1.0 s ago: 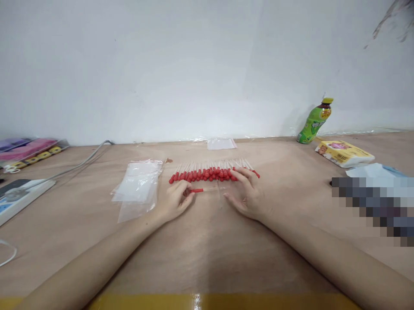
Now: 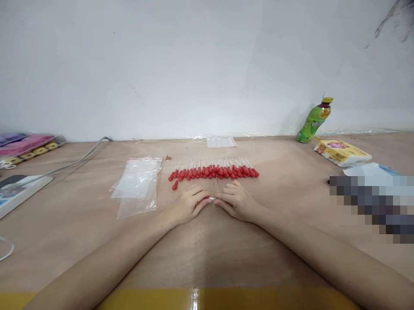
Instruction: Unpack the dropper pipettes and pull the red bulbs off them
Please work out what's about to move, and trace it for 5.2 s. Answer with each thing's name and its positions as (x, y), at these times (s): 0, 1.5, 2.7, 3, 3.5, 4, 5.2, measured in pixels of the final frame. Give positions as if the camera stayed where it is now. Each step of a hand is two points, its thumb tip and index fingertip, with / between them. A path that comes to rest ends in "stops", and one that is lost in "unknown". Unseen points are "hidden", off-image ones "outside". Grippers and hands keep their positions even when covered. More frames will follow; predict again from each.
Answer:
red rubber pipette bulb: (206, 199) (205, 206) (171, 182) hidden hidden hidden (171, 184)
clear glass pipette tube: (218, 200) (217, 206) (220, 188) (220, 191) (220, 191) hidden hidden
red rubber pipette bulb: hidden hidden hidden hidden (202, 172) (201, 190) (208, 202)
clear glass pipette tube: hidden hidden hidden hidden hidden (217, 189) (218, 202)
left hand: (210, 200)/(211, 200) (207, 205)/(207, 211) (175, 182)/(171, 178) (182, 176)/(179, 175) (208, 170)/(202, 173) (195, 189)/(196, 190) (211, 203)/(213, 203)
right hand: (217, 203)/(217, 201) (222, 208)/(215, 207) (222, 196)/(222, 193) (217, 206)/(218, 193) (224, 208)/(217, 189) (227, 199)/(222, 178) (221, 205)/(213, 200)

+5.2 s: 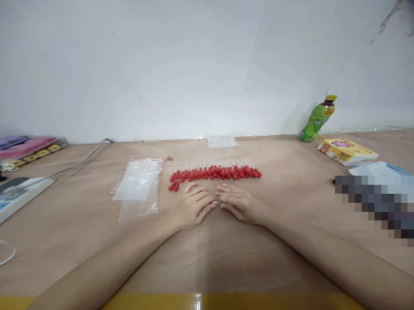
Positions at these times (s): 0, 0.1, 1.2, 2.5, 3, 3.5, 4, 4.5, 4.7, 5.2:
red rubber pipette bulb: (210, 203) (210, 204) (207, 205) (167, 189) stops
clear glass pipette tube: (220, 203) (220, 203) (219, 206) (224, 189) (224, 194) (224, 194) hidden hidden hidden hidden
red rubber pipette bulb: hidden hidden hidden hidden (168, 174) (169, 167) (206, 198) (210, 201) (210, 202) (209, 206)
clear glass pipette tube: hidden hidden hidden hidden hidden (176, 154) (219, 197) (219, 201) (219, 201) (219, 206)
left hand: (213, 205)/(214, 205) (212, 205)/(214, 205) (210, 207)/(209, 209) (175, 186)/(168, 185) (174, 172)/(169, 179) (175, 165)/(172, 169) (207, 201)/(209, 198) (213, 205)/(216, 199) (213, 206)/(217, 200) (211, 208)/(213, 207)
right hand: (223, 206)/(215, 202) (223, 207)/(216, 203) (227, 209)/(218, 204) (229, 199)/(225, 191) (225, 207)/(223, 194) (233, 190)/(232, 177) (225, 205)/(218, 191) (224, 204)/(215, 198) (223, 206)/(214, 198) (225, 208)/(218, 205)

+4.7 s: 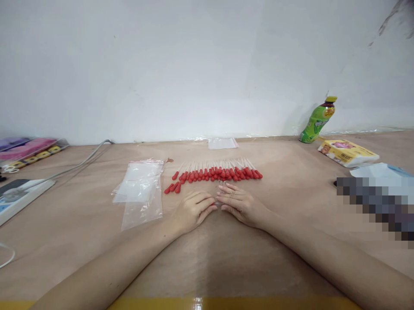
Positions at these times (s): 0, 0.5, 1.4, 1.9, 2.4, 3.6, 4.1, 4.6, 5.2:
red rubber pipette bulb: (211, 204) (210, 208) (164, 170) (166, 183) hidden (166, 186) stops
clear glass pipette tube: (220, 203) (220, 208) (231, 187) (229, 193) hidden hidden hidden hidden hidden
red rubber pipette bulb: (175, 176) (175, 176) (175, 176) (175, 176) (176, 173) (213, 202) (212, 204) (211, 207) (211, 209)
clear glass pipette tube: hidden hidden (181, 166) (181, 166) (181, 164) (222, 202) (221, 204) (220, 207) (222, 209)
left hand: (214, 207)/(218, 202) (212, 210)/(214, 209) (167, 172)/(170, 171) (170, 176)/(168, 178) (176, 172)/(170, 179) (214, 205)/(216, 200) (214, 207)/(217, 204) (214, 209)/(213, 209) (212, 208)/(211, 210)
right hand: (224, 208)/(215, 200) (226, 210)/(219, 207) (239, 191)/(233, 186) (232, 198)/(229, 195) (227, 205)/(227, 196) (225, 205)/(218, 201) (224, 208)/(217, 205) (225, 210)/(220, 208) (232, 211)/(223, 206)

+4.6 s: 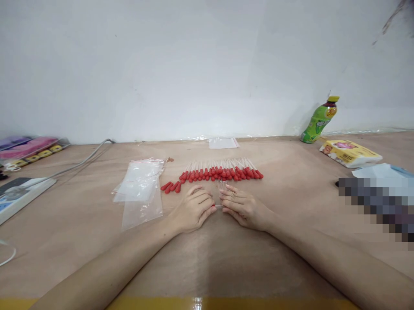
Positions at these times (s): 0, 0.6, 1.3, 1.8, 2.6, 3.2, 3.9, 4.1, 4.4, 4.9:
red rubber pipette bulb: (211, 207) (211, 208) (165, 174) (164, 175) (162, 179) stops
clear glass pipette tube: (220, 207) (222, 208) (234, 188) (230, 195) (230, 195) hidden hidden hidden hidden hidden
red rubber pipette bulb: hidden hidden hidden hidden (199, 182) (210, 199) (212, 204) (213, 205) stops
clear glass pipette tube: hidden hidden hidden hidden (214, 174) (223, 201) (222, 204) stops
left hand: (214, 209)/(213, 209) (212, 208)/(211, 210) (167, 175)/(165, 170) (184, 176)/(177, 178) (193, 187)/(194, 188) (204, 204)/(207, 203) (215, 208)/(216, 206) (215, 209)/(215, 208) (215, 208)/(214, 209) (213, 209)/(212, 210)
right hand: (225, 210)/(220, 207) (232, 211)/(223, 206) (242, 192)/(237, 191) (230, 201)/(232, 196) (239, 189)/(246, 166) (227, 205)/(220, 196) (224, 208)/(215, 202) (225, 209)/(218, 205) (226, 209)/(219, 206) (229, 210)/(220, 206)

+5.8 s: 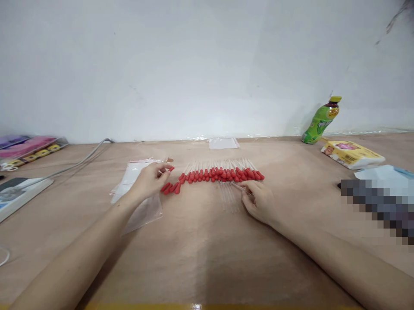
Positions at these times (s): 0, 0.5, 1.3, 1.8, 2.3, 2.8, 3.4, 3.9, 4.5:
red rubber pipette bulb: (168, 171) (163, 179) (164, 181) stops
clear glass pipette tube: (237, 187) (234, 195) (233, 196) hidden hidden hidden hidden hidden hidden
red rubber pipette bulb: hidden hidden (178, 166) (209, 202) (210, 207) (213, 208) (211, 212) (172, 172) (166, 180)
clear glass pipette tube: hidden hidden (185, 154) (224, 204) (223, 207) (223, 208) (222, 212) (237, 186) (235, 194)
left hand: (170, 172)/(173, 168) (172, 177)/(168, 178) (182, 167)/(178, 171) (208, 207)/(209, 204) (216, 215)/(217, 201) (217, 212)/(219, 207) (212, 213)/(214, 212) (176, 173)/(177, 172) (177, 178)/(173, 180)
right hand: (246, 193)/(239, 188) (235, 200)/(233, 195) (242, 188)/(240, 180) (231, 214)/(225, 197) (228, 210)/(221, 205) (226, 213)/(219, 207) (232, 215)/(223, 209) (244, 192)/(238, 185) (240, 195)/(233, 190)

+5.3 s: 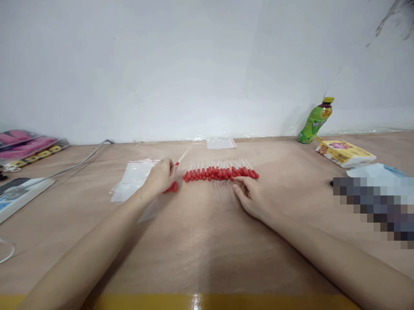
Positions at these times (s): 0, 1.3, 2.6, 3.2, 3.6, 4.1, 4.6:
red rubber pipette bulb: (175, 165) (209, 201) (195, 187) (161, 176) hidden hidden hidden
clear glass pipette tube: (185, 153) (219, 201) (223, 189) (230, 189) hidden hidden hidden
left hand: (177, 168)/(175, 171) (213, 204)/(214, 201) (196, 190)/(199, 189) (166, 177)/(165, 174) (180, 175)/(179, 174) (220, 167)/(212, 172) (202, 176)/(197, 180)
right hand: (236, 186)/(233, 180) (221, 206)/(216, 197) (233, 193)/(226, 187) (233, 192)/(227, 189) (223, 209)/(222, 194) (225, 202)/(225, 187) (240, 178)/(238, 174)

